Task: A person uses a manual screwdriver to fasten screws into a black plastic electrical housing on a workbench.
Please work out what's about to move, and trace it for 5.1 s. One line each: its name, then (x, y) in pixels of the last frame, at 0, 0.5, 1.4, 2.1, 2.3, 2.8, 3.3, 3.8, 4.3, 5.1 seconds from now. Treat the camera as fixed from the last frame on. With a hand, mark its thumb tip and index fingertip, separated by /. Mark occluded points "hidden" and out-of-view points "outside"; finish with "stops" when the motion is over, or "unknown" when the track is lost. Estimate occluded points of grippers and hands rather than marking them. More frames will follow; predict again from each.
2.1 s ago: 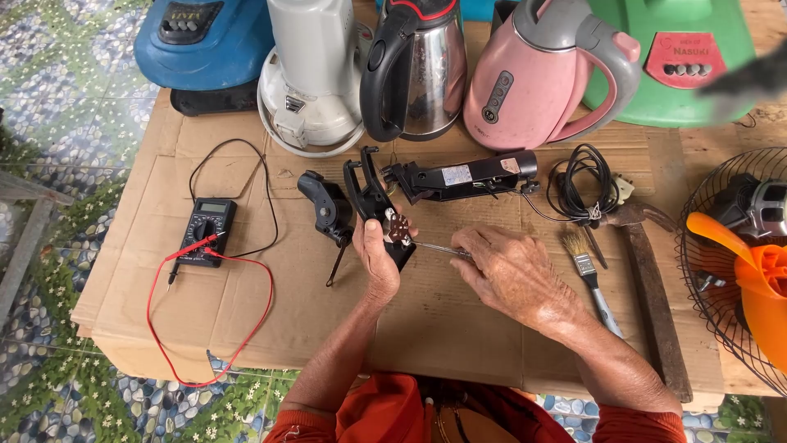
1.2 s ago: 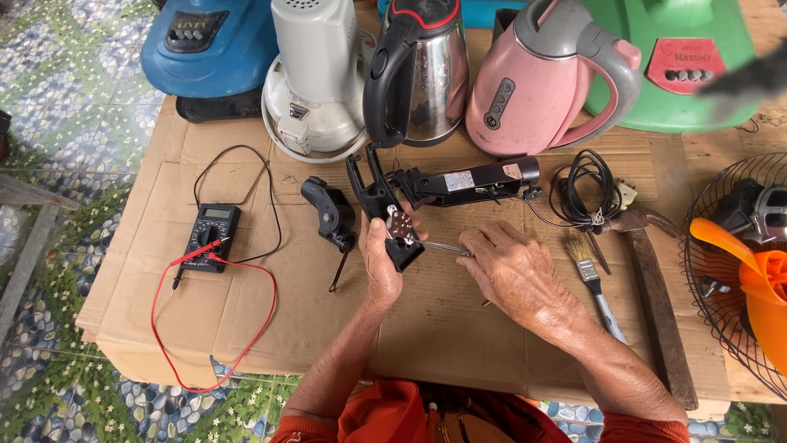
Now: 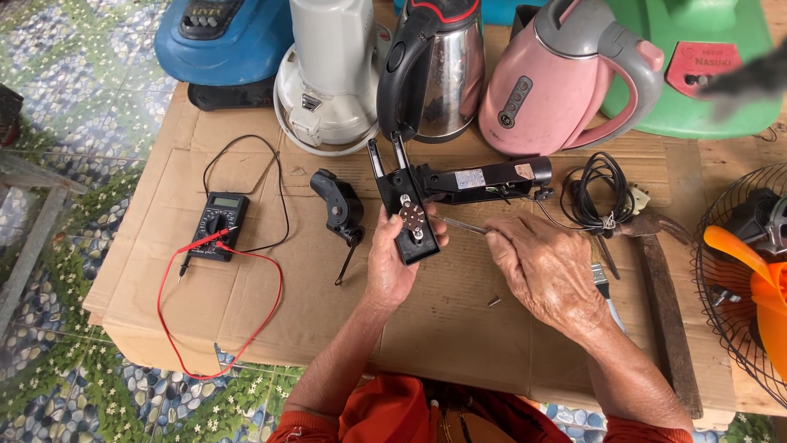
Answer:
left hand: (399, 216)/(408, 196) (420, 232)/(417, 207) (430, 231)/(423, 210) (434, 230)/(428, 214) (431, 230)/(428, 217) (434, 233)/(430, 215) (438, 240)/(428, 215) (437, 241)/(426, 213) (437, 240)/(430, 217) (438, 237)/(430, 228)
right hand: (483, 236)/(480, 227) (479, 236)/(476, 220) (474, 241)/(475, 234) (476, 244)/(484, 243) (470, 245)/(478, 242) (478, 243)/(486, 242) (481, 242)/(483, 241) (482, 245)/(486, 245) (483, 247)/(487, 245) (481, 240)/(498, 245)

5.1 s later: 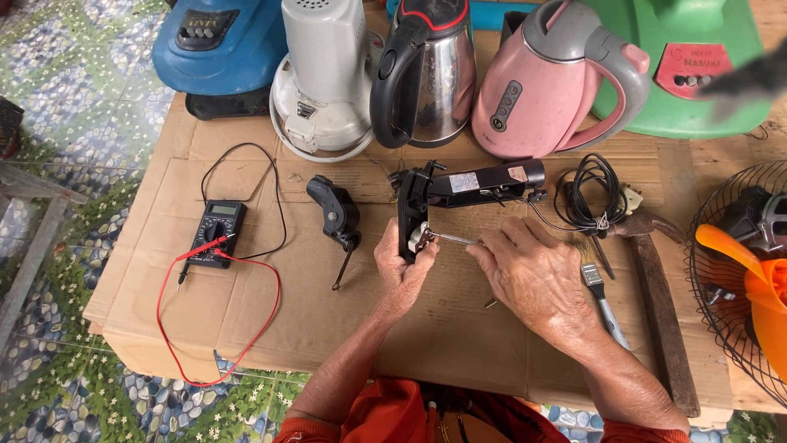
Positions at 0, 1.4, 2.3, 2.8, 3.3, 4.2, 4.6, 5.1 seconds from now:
left hand: (434, 241)/(425, 231) (426, 240)/(414, 224) (421, 236)/(402, 207) (423, 239)/(406, 210) (431, 239)/(419, 226) stops
right hand: (475, 243)/(492, 248) (480, 241)/(482, 240) (478, 241)/(480, 238) (478, 250)/(479, 246) (472, 251)/(470, 246) (470, 254)/(467, 247) (473, 251)/(468, 243) (475, 250)/(477, 252)

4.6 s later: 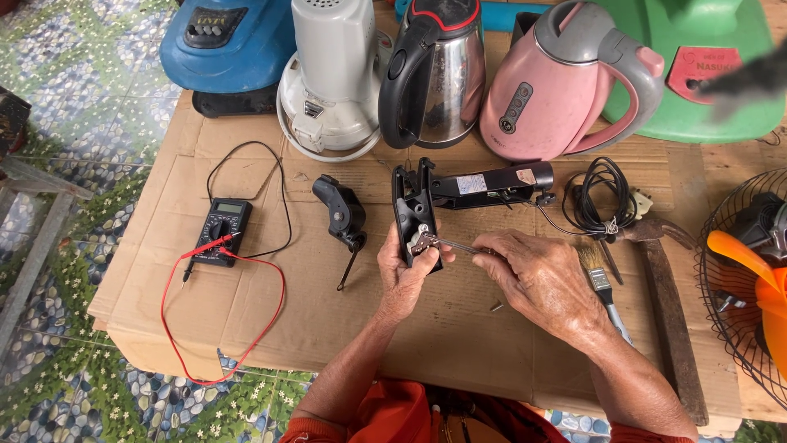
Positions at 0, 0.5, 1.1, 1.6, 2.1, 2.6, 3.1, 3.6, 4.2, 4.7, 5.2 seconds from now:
thin screwdriver with clear handle: (473, 250) (476, 251) (482, 245) (475, 249) (479, 248) (478, 245) (462, 246) (458, 242) (470, 240) (478, 239) (471, 252)
left hand: (437, 246)/(433, 222) (438, 248)/(428, 224) (447, 251)/(439, 233) (436, 245)/(429, 225) (437, 246)/(426, 219) (438, 245)/(428, 220) (433, 241)/(425, 225) (429, 239)/(421, 225) (434, 240)/(429, 218) (429, 242)/(418, 212) (432, 241)/(420, 212)
right hand: (479, 253)/(474, 246) (480, 252)/(482, 254) (508, 247)/(495, 242) (482, 261)/(491, 253) (476, 252)/(488, 246) (477, 249)/(484, 244) (478, 258)/(480, 249) (469, 251)/(472, 244) (479, 240)/(473, 236) (475, 246)/(476, 234) (471, 257)/(470, 249)

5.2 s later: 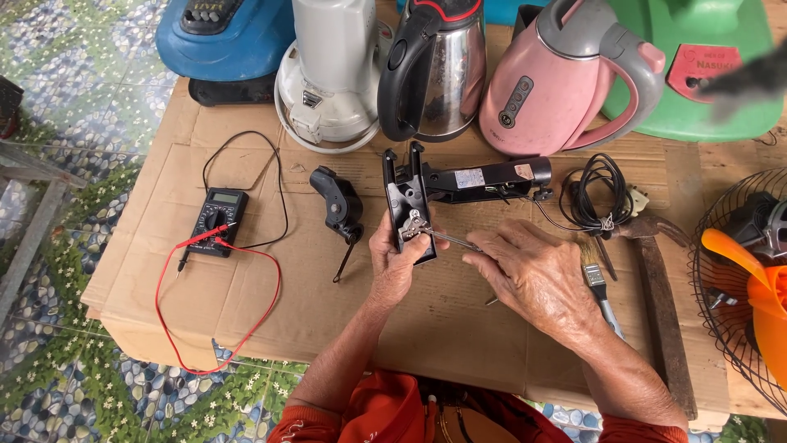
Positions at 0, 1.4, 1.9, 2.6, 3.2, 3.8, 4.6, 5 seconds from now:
black plastic housing with rotary switch: (409, 207) (416, 207) (422, 204) (420, 189) (423, 189) (420, 187) (421, 188) (415, 186)
thin screwdriver with clear handle: (469, 245) (474, 241) (478, 235) (479, 235) (485, 227) (484, 235) (477, 239) (466, 232)
left hand: (429, 234)/(418, 205) (425, 235)/(422, 202) (430, 216)/(421, 194) (431, 204)/(419, 190) (441, 217)/(422, 197) (431, 217)/(416, 197) (435, 216)/(421, 193) (426, 215)/(414, 193)
right hand: (468, 250)/(468, 242) (470, 250)/(477, 242) (478, 241)/(486, 236) (477, 244)/(491, 241) (501, 229)/(498, 222) (488, 238)/(500, 237) (479, 245)/(490, 248) (482, 238)/(481, 237)

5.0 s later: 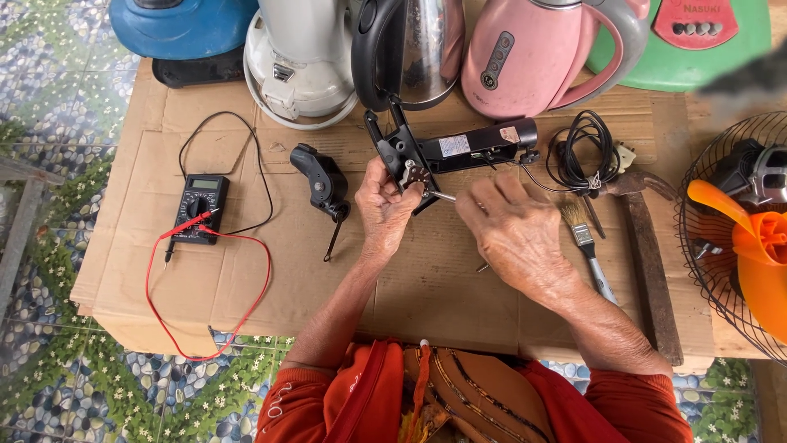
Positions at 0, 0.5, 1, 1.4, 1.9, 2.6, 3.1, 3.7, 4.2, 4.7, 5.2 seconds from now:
black plastic housing with rotary switch: (402, 156) (403, 157) (401, 156) (402, 155) (397, 154) (391, 158) (385, 158) (382, 158) (385, 158) (390, 161) (393, 162)
thin screwdriver with clear handle: (456, 199) (473, 207) (474, 203) (476, 206) (464, 205) (463, 206) (463, 205) (459, 202) stops
left hand: (415, 186)/(401, 164) (416, 186)/(399, 164) (418, 183)/(398, 164) (418, 188)/(400, 171) (419, 186)/(397, 167) (412, 186)/(391, 172) (409, 183)/(387, 174) (406, 182)/(383, 170) (405, 185)/(384, 172) (407, 187)/(389, 172) (410, 185)/(392, 169)
right hand: (473, 204)/(472, 204) (475, 214)/(486, 208) (474, 212)/(487, 206) (478, 213)/(488, 203) (476, 212)/(483, 219) (470, 210)/(474, 206) (467, 211)/(471, 197) (454, 212)/(469, 197) (459, 207)/(468, 207) (473, 206)/(473, 207) (462, 205)/(470, 210)

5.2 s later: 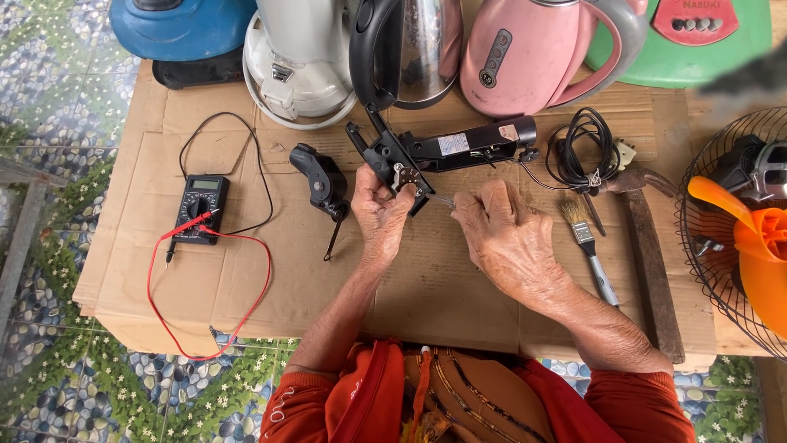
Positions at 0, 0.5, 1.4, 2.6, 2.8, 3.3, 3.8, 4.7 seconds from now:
black plastic housing with rotary switch: (392, 161) (407, 160) (416, 164) (392, 164) (394, 163) (404, 166) (406, 163) (415, 169)
thin screwdriver with clear handle: (453, 202) (475, 200) (471, 186) (453, 189) (456, 188) (470, 185) (468, 187) (736, 237)
left hand: (409, 185)/(391, 168) (425, 193)/(408, 173) (433, 201)/(419, 177) (410, 192)/(392, 168) (411, 192)/(392, 168) (425, 195)/(401, 168) (428, 194)/(404, 167) (416, 185)/(413, 162)
right hand: (460, 204)/(469, 208) (479, 200)/(484, 198) (483, 188)/(480, 185) (464, 193)/(470, 197) (463, 189)/(471, 190) (486, 185)/(491, 184) (484, 189)/(485, 183) (713, 230)/(743, 253)

